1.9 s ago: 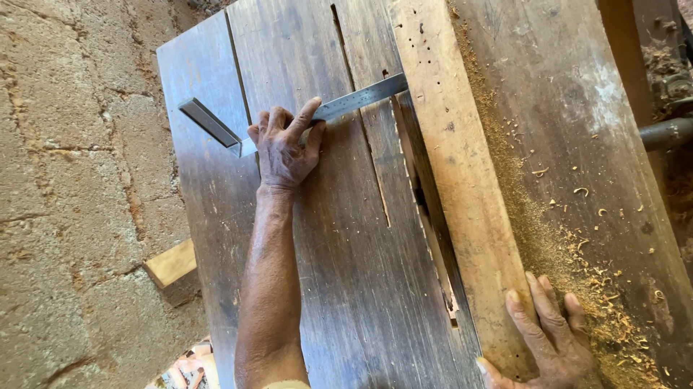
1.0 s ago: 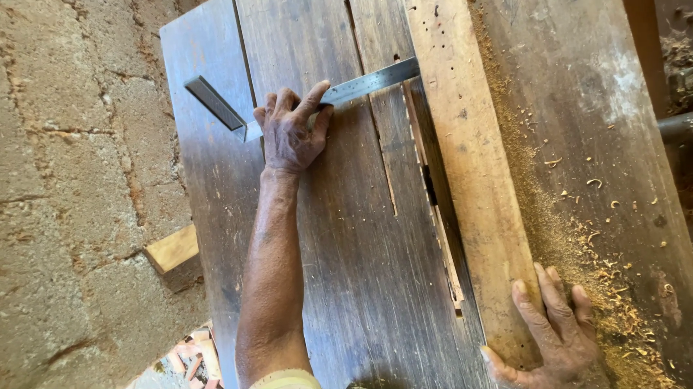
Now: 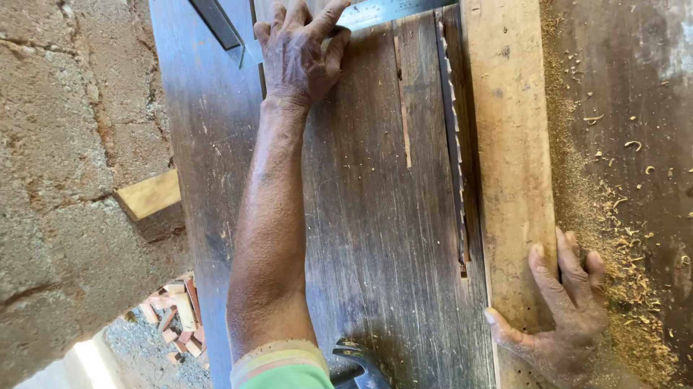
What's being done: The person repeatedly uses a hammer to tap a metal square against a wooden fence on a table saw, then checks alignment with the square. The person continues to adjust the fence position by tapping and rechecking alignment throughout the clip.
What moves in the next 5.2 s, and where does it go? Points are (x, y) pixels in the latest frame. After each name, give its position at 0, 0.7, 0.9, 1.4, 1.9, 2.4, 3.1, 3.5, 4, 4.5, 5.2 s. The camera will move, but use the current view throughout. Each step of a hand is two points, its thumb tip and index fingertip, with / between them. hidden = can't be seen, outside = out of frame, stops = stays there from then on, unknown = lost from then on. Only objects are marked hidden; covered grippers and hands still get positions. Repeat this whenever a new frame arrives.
metal try square: (344, 17) (348, 15) (347, 14) (347, 12) (349, 27) (349, 24) (218, 186) (258, 210) stops
black-handled claw hammer: (352, 373) (352, 373) (352, 373) (352, 373) (352, 373) (352, 373) (352, 373) (338, 377) outside outside outside
light wooden fence plank: (513, 135) (518, 129) (513, 128) (512, 132) (508, 128) (510, 120) (545, 246) (556, 267) (534, 295) (548, 313) (553, 321)
left hand: (342, 33)/outside (348, 28)/outside (347, 27)/outside (349, 30)/outside (344, 42)/(349, 4) (343, 36)/outside (296, 173)/(281, 169) outside/(323, 386) outside outside outside
right hand: (487, 317)/(538, 253) (486, 315)/(533, 261) (485, 315)/(531, 258) (487, 314)/(532, 253) (498, 317)/(542, 262) (502, 307)/(541, 257) (513, 296)/(562, 234) (532, 291)/(577, 243) (527, 278)/(564, 251) (527, 298)/(558, 260) (532, 302)/(577, 275)

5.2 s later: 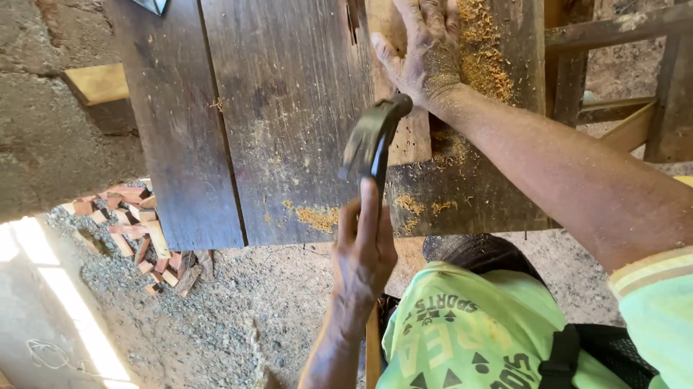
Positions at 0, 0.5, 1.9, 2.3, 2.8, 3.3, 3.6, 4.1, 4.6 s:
metal try square: (155, 5) (155, 5) outside (184, 2) (239, 37) (241, 27) (251, 22) (306, 13) (252, 16)
black-handled claw hammer: (375, 168) (381, 170) (264, 186) stops
light wooden fence plank: (396, 59) (398, 55) outside outside (377, 12) (377, 23) (376, 25) (379, 31) (376, 24)
left hand: (386, 208)/(371, 177) (385, 208)/(372, 172) outside (170, 20)/(168, 4) (227, 56)/(227, 17) (222, 37)/(232, 14) (212, 35)/(235, 13) (218, 48)/(233, 34) (209, 36)/outside
right hand: (378, 40)/outside (380, 41)/outside (362, 60)/outside (357, 56)/outside stops

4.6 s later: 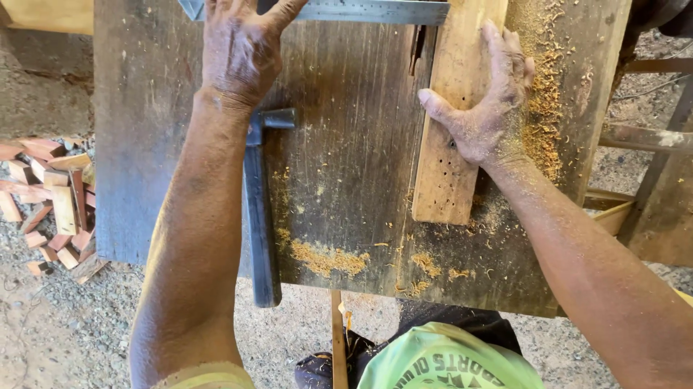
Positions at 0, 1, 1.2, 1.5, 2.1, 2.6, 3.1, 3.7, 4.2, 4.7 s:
metal try square: (309, 10) outside outside outside outside outside outside outside outside outside
light wooden fence plank: (459, 70) outside outside outside outside outside outside outside outside outside
left hand: (252, 20)/outside outside outside outside outside outside outside outside outside outside
right hand: (421, 100)/(493, 29) (443, 27)/outside outside outside outside outside outside outside outside outside

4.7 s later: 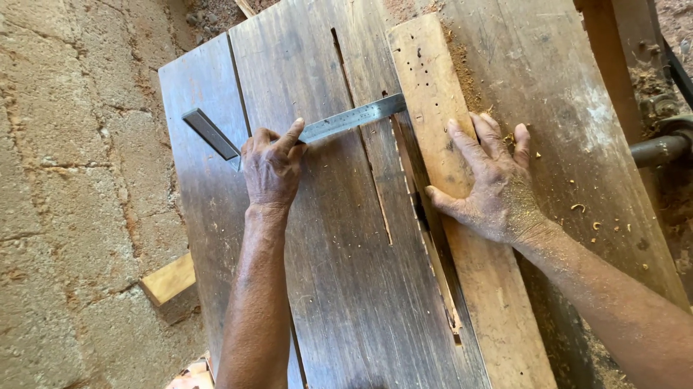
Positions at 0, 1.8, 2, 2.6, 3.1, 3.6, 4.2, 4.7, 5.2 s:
metal try square: (312, 133) (265, 235) stops
black-handled claw hammer: hidden hidden outside (373, 90) (386, 84) (367, 83) (378, 87) (337, 299) outside
light wooden fence plank: (466, 211) (484, 257) (483, 256) (488, 259) (489, 253) (488, 254) (490, 252) (490, 257) (490, 260)
right hand: (432, 197)/(458, 122) (442, 182)/(458, 136) (442, 184)/(459, 136) (447, 182)/(463, 133) (446, 180)/(463, 132) (450, 178)/(468, 129) (453, 179)/(470, 130) (451, 178)/(465, 134) (457, 177)/(478, 129)

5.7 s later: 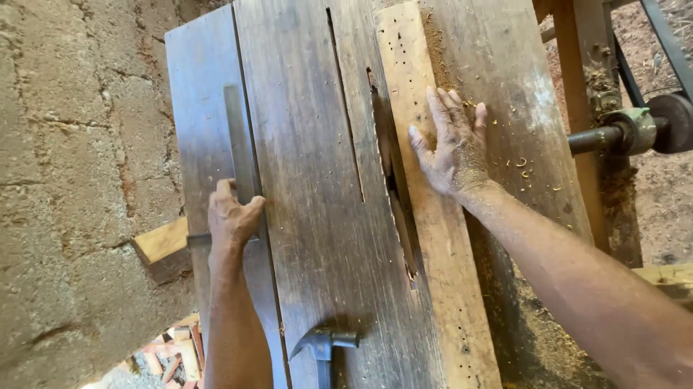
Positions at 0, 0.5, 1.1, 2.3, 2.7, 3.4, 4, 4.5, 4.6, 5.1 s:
metal try square: (243, 173) (292, 112) (298, 93) (237, 230) (309, 255) (311, 234) (310, 232) (310, 231) (310, 229) (304, 228)
light wooden fence plank: (435, 200) (436, 192) (432, 186) (433, 217) (435, 251) (433, 285) (434, 291) (436, 288) (436, 287) (433, 294)
left hand: (255, 200)/(232, 184) (285, 129)/(286, 109) (285, 108)/(288, 83) (232, 249)/(228, 243) (294, 289)/(295, 284) (294, 271)/(297, 265) (296, 269)/(295, 266) (296, 266)/(296, 263) (295, 265)/(296, 262) (291, 267)/(289, 264)
right hand: (414, 128)/(436, 86) (412, 126)/(434, 84) (411, 123)/(433, 82) (407, 135)/(428, 112) (442, 208)/(442, 193) (447, 271)/(449, 244) (448, 271)/(446, 250) (450, 270)/(451, 250) (444, 266)/(449, 247) (446, 273)/(443, 254)

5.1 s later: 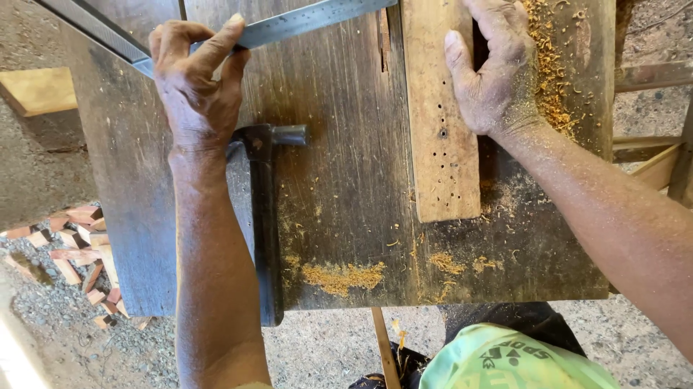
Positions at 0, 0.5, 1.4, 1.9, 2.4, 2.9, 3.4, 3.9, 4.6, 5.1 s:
metal try square: (260, 33) (265, 31) (271, 33) (263, 35) (220, 193) (274, 43) (266, 16) (258, 11) outside outside
light wooden fence plank: (437, 78) (440, 77) (443, 81) (444, 78) (446, 51) (445, 55) stops
left hand: (244, 54)/(240, 25) (248, 48)/(249, 20) (248, 48)/(252, 24) (241, 56)/(243, 28) (225, 210)/(204, 191) (260, 64)/(264, 26) (246, 34)/(252, 5) (237, 25)/outside (232, 18)/outside (239, 19)/outside
right hand: (458, 40)/outside (462, 40)/outside (463, 41)/outside (462, 40)/outside (415, 141)/(483, 44) (417, 165)/(462, 61) (416, 165)/(458, 61) stops

